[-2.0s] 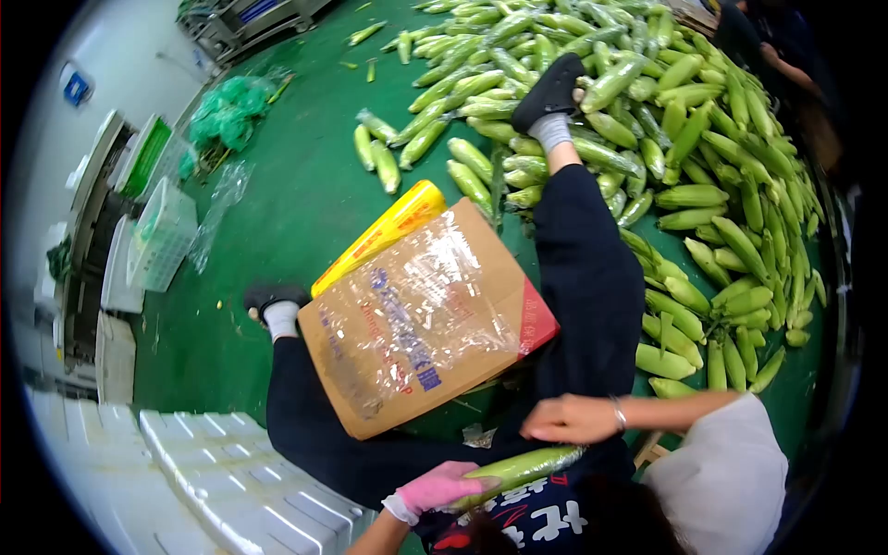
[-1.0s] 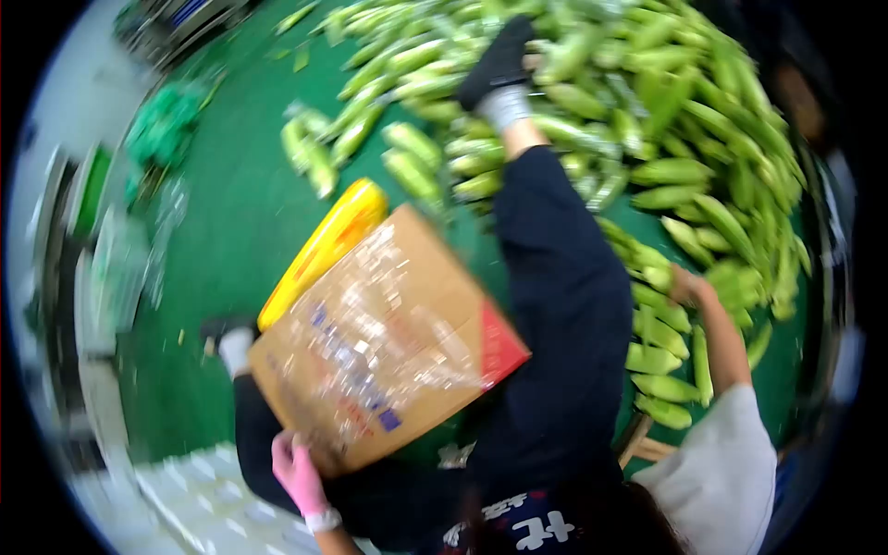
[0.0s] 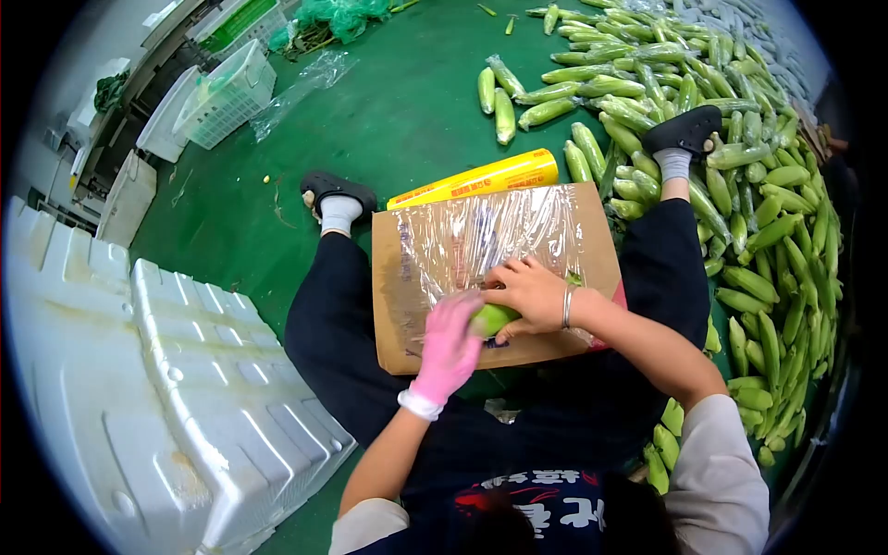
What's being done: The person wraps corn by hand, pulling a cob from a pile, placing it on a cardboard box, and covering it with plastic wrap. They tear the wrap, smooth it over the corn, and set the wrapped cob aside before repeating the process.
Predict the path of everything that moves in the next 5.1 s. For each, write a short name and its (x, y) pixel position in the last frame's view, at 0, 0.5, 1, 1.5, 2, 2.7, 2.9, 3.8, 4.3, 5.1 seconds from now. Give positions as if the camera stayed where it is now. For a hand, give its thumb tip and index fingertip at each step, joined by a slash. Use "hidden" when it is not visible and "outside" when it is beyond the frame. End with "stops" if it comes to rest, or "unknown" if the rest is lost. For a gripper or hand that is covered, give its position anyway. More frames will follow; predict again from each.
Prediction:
green corn cob: (494, 318) (539, 340) (522, 305) (570, 410) (620, 402) hidden hidden hidden hidden hidden
green corn cob: hidden hidden hidden (706, 327) (706, 327) (706, 327) (706, 327) (489, 230) (479, 322) (504, 360)
left hand: (488, 329)/(474, 307) (496, 375)/(487, 333) (509, 326)/(488, 290) (553, 431)/(532, 440) (580, 401)/(575, 389) (505, 239)/(501, 232) (450, 270)/(445, 266) (456, 268)/(431, 268) (407, 337)/(420, 336) (500, 386)/(486, 344)
right hand: (505, 331)/(487, 292) (609, 282)/(600, 286) (483, 277)/(481, 286) (508, 351)/(494, 318) (636, 390)/(622, 394) (739, 254)/(742, 265) (717, 319)/(715, 344) (516, 258)/(513, 208) (508, 340)/(479, 302) (546, 333)/(543, 322)

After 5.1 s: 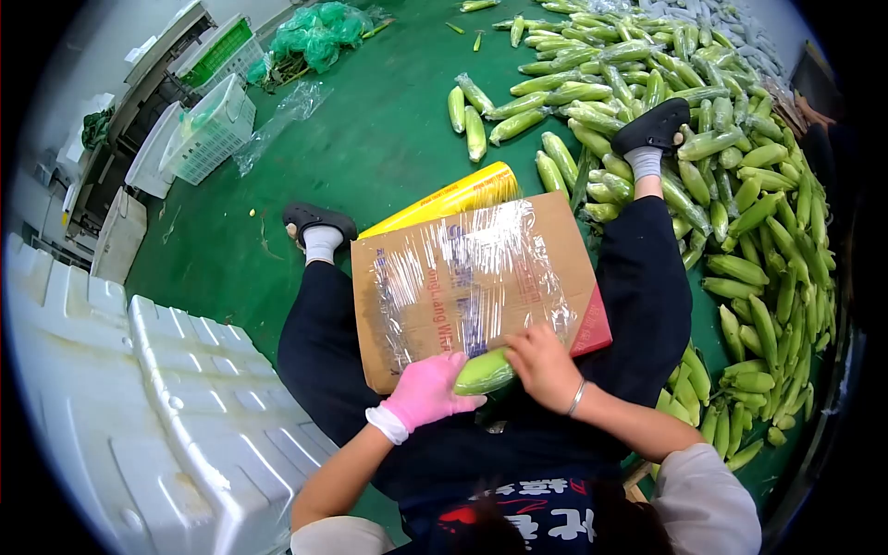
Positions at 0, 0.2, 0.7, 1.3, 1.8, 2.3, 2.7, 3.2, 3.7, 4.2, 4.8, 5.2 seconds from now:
green corn cob: (483, 372) (482, 322) (523, 377) (541, 464) (540, 471) (690, 166) (660, 155) (660, 155) (602, 208) hidden hidden hidden
yellow plastic wrap roll: (440, 203) (440, 203) (440, 203) (440, 203) (440, 203) (440, 203) (440, 203) (473, 205) stops
left hand: (481, 397)/(464, 358) (476, 347)/(452, 308) (520, 384)/(505, 391) (523, 487)/(522, 484) (551, 454)/(551, 433) (502, 283)/(495, 267) (413, 259)/(399, 232) (441, 264)/(424, 236) (432, 272)/(420, 244) (430, 276)/(416, 254) (434, 340)/(428, 304) (453, 349)/(454, 311)
right hand: (521, 343)/(517, 332) (482, 291)/(488, 287) (487, 349)/(471, 325) (504, 365)/(488, 340) (583, 472)/(558, 455) (691, 176)/(684, 183) (520, 141)/(534, 143) (542, 204)/(546, 201) (609, 224)/(616, 203) (725, 194)/(736, 172) (559, 380)/(568, 337) (577, 386)/(584, 346)

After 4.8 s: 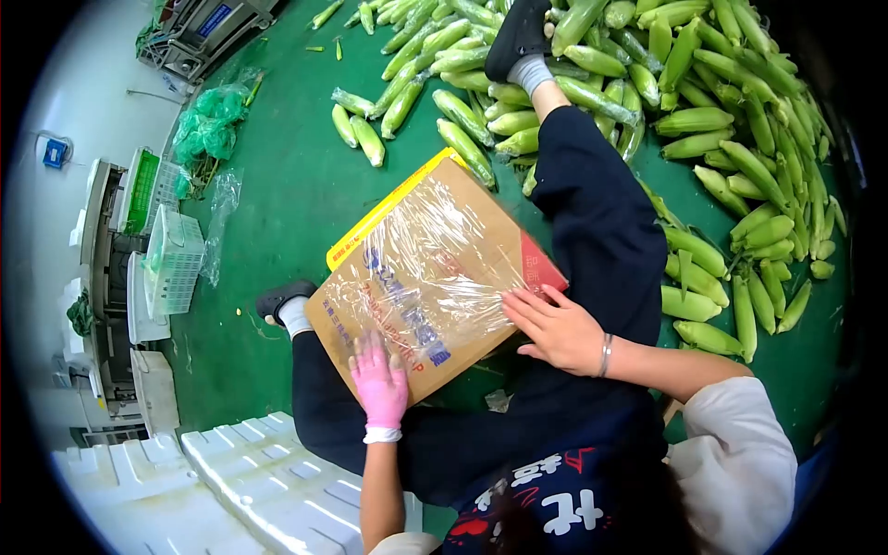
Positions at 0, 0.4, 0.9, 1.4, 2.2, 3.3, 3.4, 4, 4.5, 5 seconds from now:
green corn cob: (688, 304) (688, 304) (688, 304) (716, 269) (417, 363) (435, 324) (443, 323) (550, 395) (526, 411) outside
left hand: (398, 360)/(375, 332) (409, 365)/(389, 333) (389, 411)/(371, 395) (390, 382)/(373, 382) (379, 379)/(379, 365) (435, 346)/(402, 314) (441, 346)/(411, 308) (472, 395)/(475, 390) (457, 375)/(442, 356) (416, 242)/(414, 228)
right hand: (520, 350)/(506, 307) (548, 345)/(531, 305) (663, 328)/(669, 321) (702, 277)/(706, 276) (479, 355)/(432, 332) (389, 318)/(397, 316) (383, 320)/(395, 327) (440, 354)/(420, 339) (549, 440)/(546, 406) outside

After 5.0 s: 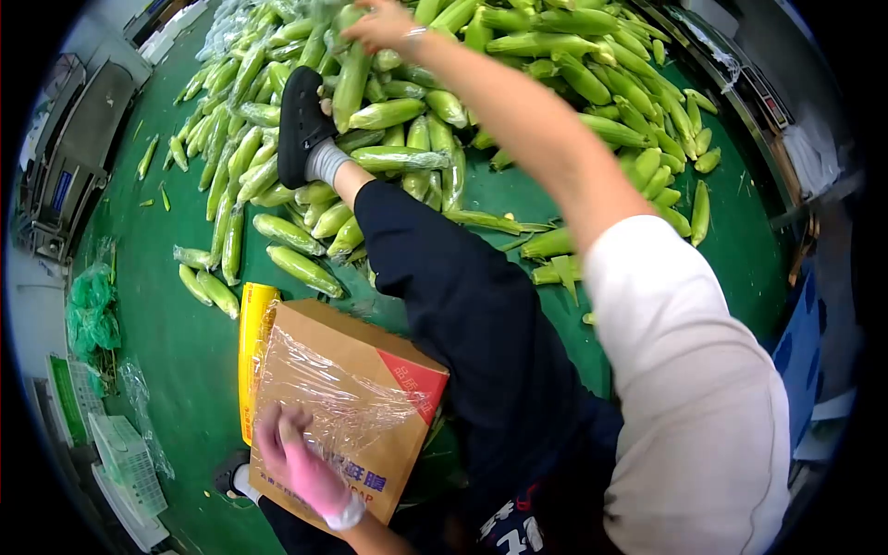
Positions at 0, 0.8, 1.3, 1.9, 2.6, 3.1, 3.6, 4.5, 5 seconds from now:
green corn cob: (551, 243) (335, 347) (349, 443) (392, 450) (374, 430) (501, 472) (425, 446) (445, 12) (445, 12)
green corn cob: (558, 272) (558, 272) (558, 272) (558, 272) (558, 272) (558, 272) (558, 272) (577, 252) (266, 481)
left hand: (285, 427)/(278, 410) (348, 504)/(341, 513) (312, 511)/(307, 503) (399, 502)/(361, 486) (370, 486)/(337, 472) (476, 523)/(497, 512) (396, 502)/(356, 473) (311, 518)/(304, 512) (342, 504)/(337, 518)
right hand: (344, 44)/(356, 23) (331, 419)/(284, 377) (336, 463)/(335, 444) (370, 418)/(369, 420) (325, 488)/(329, 474) (354, 478)/(347, 472) (464, 402)/(454, 413) (571, 235)/(588, 247) (313, 441)/(265, 447)

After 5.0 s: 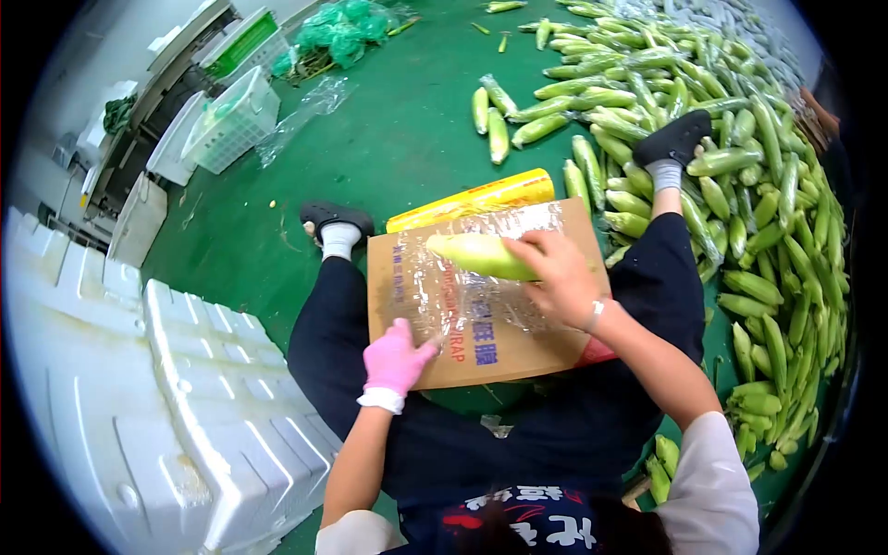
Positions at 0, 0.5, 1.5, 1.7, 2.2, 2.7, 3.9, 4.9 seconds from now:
green corn cob: (486, 255) (479, 320) (495, 312) (507, 321) (540, 473) (613, 377) hidden hidden
green corn cob: (669, 455) (669, 455) (669, 455) (669, 455) (669, 455) (669, 455) (705, 388) (500, 306)
left hand: (434, 339)/(405, 340) (444, 311)/(439, 297) (479, 332)/(461, 291) (494, 346)/(484, 308) (513, 470)/(512, 483) (669, 356)/(665, 315) (407, 327)/(392, 317) (474, 327)/(458, 288)
right hand: (540, 282)/(522, 241) (514, 322)/(482, 298) (468, 290)/(474, 285) (459, 309)/(451, 302) (497, 349)/(486, 334) (620, 373)/(598, 383) (703, 417)/(715, 398) (543, 336)/(552, 308)

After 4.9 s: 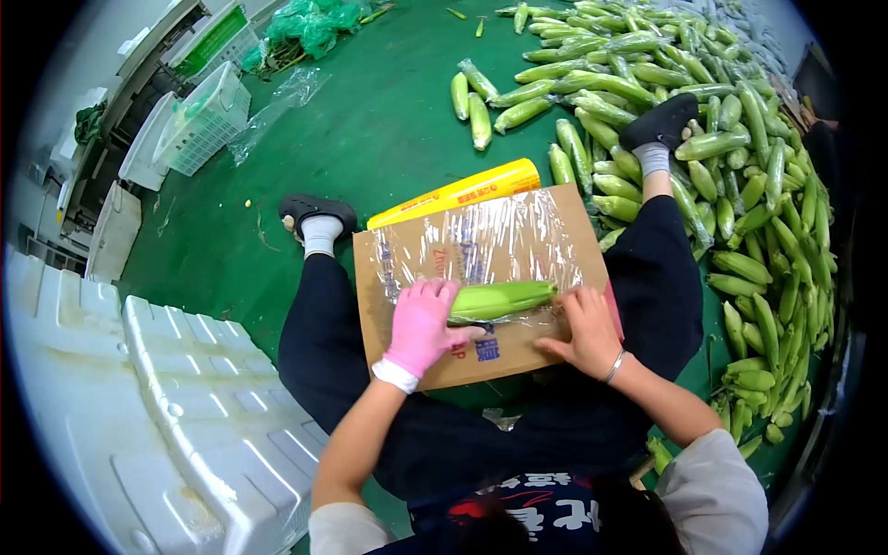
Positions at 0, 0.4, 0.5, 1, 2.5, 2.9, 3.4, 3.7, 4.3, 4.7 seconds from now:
green corn cob: (499, 300) (512, 371) (503, 348) (532, 331) (680, 146) hidden hidden hidden hidden hidden
green corn cob: (660, 455) (660, 455) (660, 455) (660, 455) (660, 455) (660, 455) (689, 423) (520, 267) (469, 329) (499, 316)
left hand: (475, 323)/(456, 284) (493, 398)/(479, 359) (488, 377)/(471, 339) (509, 358)/(490, 326) (632, 247)/(624, 228) (467, 320)/(469, 316) (420, 334)/(410, 322) (445, 340)/(422, 338) (412, 324)/(416, 319) (476, 349)/(460, 315)
right hand: (546, 328)/(555, 299) (523, 380)/(530, 347) (518, 343)/(524, 309) (469, 325)/(453, 310) (635, 193)/(634, 201) (746, 254)/(746, 253) (681, 439)/(694, 423) (558, 315)/(556, 255) (500, 353)/(471, 308) (593, 309)/(593, 297)

